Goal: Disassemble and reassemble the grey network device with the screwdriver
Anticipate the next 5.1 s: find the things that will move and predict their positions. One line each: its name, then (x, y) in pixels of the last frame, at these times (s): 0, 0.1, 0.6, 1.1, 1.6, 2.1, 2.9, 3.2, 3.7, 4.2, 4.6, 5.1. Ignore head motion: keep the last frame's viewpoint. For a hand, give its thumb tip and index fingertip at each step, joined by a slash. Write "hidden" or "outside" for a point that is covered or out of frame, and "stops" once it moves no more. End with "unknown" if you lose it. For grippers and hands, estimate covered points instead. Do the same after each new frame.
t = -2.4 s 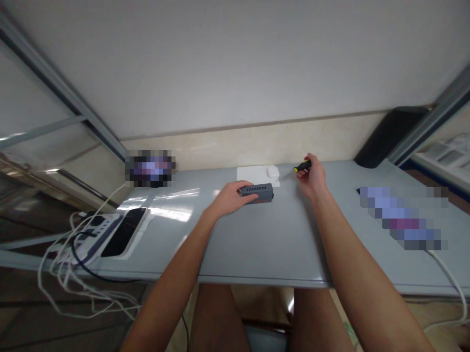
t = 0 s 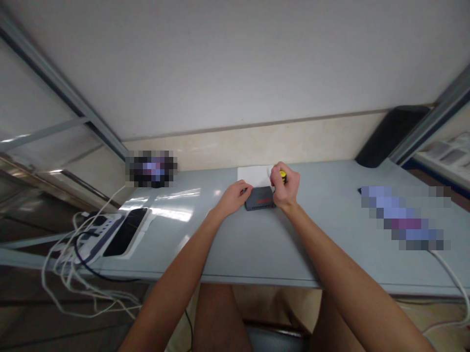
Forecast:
black and yellow screwdriver: (281, 180) (281, 181) (280, 181) (278, 181) (277, 183) (279, 182) (280, 181) (281, 180) (279, 181) (286, 193) (288, 197) (288, 198)
right hand: (273, 168)/(274, 184) (276, 167)/(276, 183) (275, 165)/(275, 183) (272, 167)/(274, 184) (271, 169)/(272, 185) (273, 169)/(275, 184) (274, 166)/(275, 183) (276, 167)/(275, 183) (273, 168)/(275, 184) (284, 179)/(284, 189) (292, 182)/(287, 193) (293, 183)/(289, 195)

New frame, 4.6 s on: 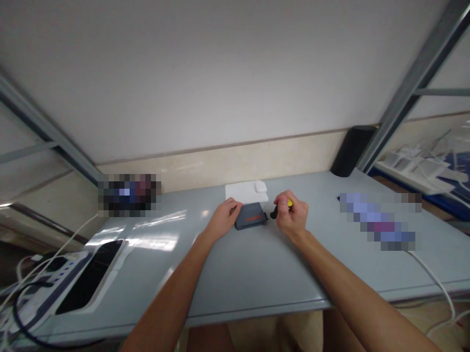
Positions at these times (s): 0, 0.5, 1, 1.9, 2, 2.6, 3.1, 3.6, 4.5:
black and yellow screwdriver: (277, 212) (277, 213) (278, 213) (281, 214) (281, 216) (267, 216) (262, 221) (259, 222) (273, 203)
right hand: (278, 197)/(276, 208) (279, 198)/(278, 210) (282, 197)/(279, 209) (290, 196)/(284, 208) (290, 197)/(283, 208) (274, 198)/(269, 210) (262, 206)/(261, 217) (263, 207)/(261, 217) (291, 185)/(280, 195)

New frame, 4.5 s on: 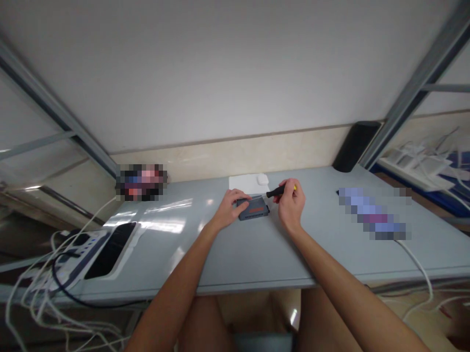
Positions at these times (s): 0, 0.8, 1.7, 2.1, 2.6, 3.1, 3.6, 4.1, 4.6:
grey network device base with circuit board: (254, 211) (252, 211) (253, 210) (249, 215) (242, 224) stops
grey device cover with red lettering: (254, 207) (252, 207) (253, 207) (249, 211) (242, 220) stops
black and yellow screwdriver: (273, 194) (276, 191) (278, 193) (278, 192) (277, 197) (279, 199) (272, 205) stops
left hand: (249, 202)/(252, 201) (237, 190)/(238, 191) (250, 207)/(250, 199) (245, 207)/(247, 198) (242, 200)/(250, 201) (250, 205)/(252, 205) stops
right hand: (291, 177)/(281, 187) (293, 176)/(283, 186) (295, 177)/(286, 186) (296, 177)/(286, 186) (290, 180)/(282, 190) (291, 182)/(285, 191) (277, 184)/(273, 196) stops

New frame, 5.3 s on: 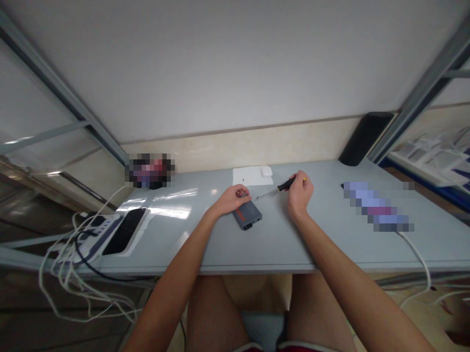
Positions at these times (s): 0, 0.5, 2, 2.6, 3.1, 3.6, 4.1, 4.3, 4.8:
grey network device base with circuit board: (248, 217) (249, 207) (253, 208) stops
grey device cover with red lettering: (248, 214) (249, 203) stops
black and yellow screwdriver: (283, 187) (281, 181) hidden (271, 184) (273, 184) (271, 186) (268, 186) (269, 184) (273, 184)
tiny black screw: (256, 198) (255, 187) hidden hidden hidden (246, 194) (243, 192) (242, 193) (238, 177)
left hand: (251, 198)/(249, 199) (242, 185)/(242, 192) (250, 193)/(250, 194) (242, 189)/(242, 192) (249, 197)/(248, 201) (243, 193)/(244, 196) (245, 195)/(245, 198) (244, 195)/(244, 198) (238, 178)/(238, 179)

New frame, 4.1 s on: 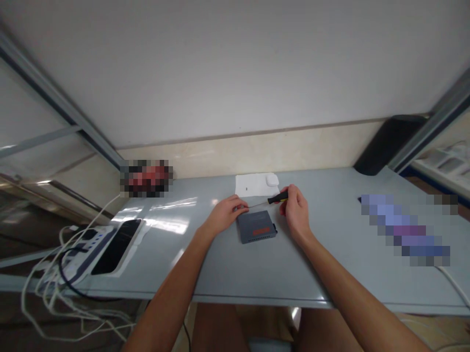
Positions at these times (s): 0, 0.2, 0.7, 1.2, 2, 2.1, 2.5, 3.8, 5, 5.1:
grey network device base with circuit board: (256, 230) (256, 230) (256, 230) (256, 230) (264, 220) (262, 219) (257, 221) (261, 220) (261, 216) (262, 216)
grey device cover with red lettering: (256, 226) (256, 226) (256, 226) (256, 226) (268, 214) (265, 213) (275, 213) (292, 207) stops
black and yellow screwdriver: (275, 199) (275, 198) (280, 198) (282, 197) (286, 218) (283, 221) (288, 214) (286, 205) (269, 195) (271, 196)
tiny black screw: (246, 207) (245, 207) (241, 186) stops
left hand: (248, 208)/(248, 211) (247, 208)/(247, 211) (241, 187)/(241, 188) (237, 195)/(242, 196) (274, 229)/(277, 206) (272, 225)/(275, 205) (254, 207)/(262, 204) (264, 219)/(270, 213) (268, 227)/(267, 209) (268, 227)/(268, 209)
right hand: (292, 183)/(281, 193) (293, 182)/(282, 193) (297, 182)/(285, 193) (301, 182)/(289, 192) (283, 186)/(283, 202) (278, 188)/(278, 205) (287, 184)/(283, 199) (298, 186)/(290, 197) (272, 181)/(262, 190) (272, 182)/(266, 193)

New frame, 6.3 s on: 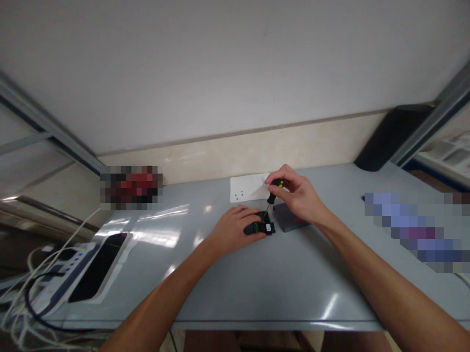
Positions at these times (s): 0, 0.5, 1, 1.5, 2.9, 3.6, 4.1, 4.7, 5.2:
right hand: (268, 187)/(267, 181) (272, 186)/(270, 183) (270, 186)/(268, 184) (270, 187)/(269, 184) (272, 184)/(272, 184) (276, 181)/(270, 182) (275, 184)/(272, 184) stops

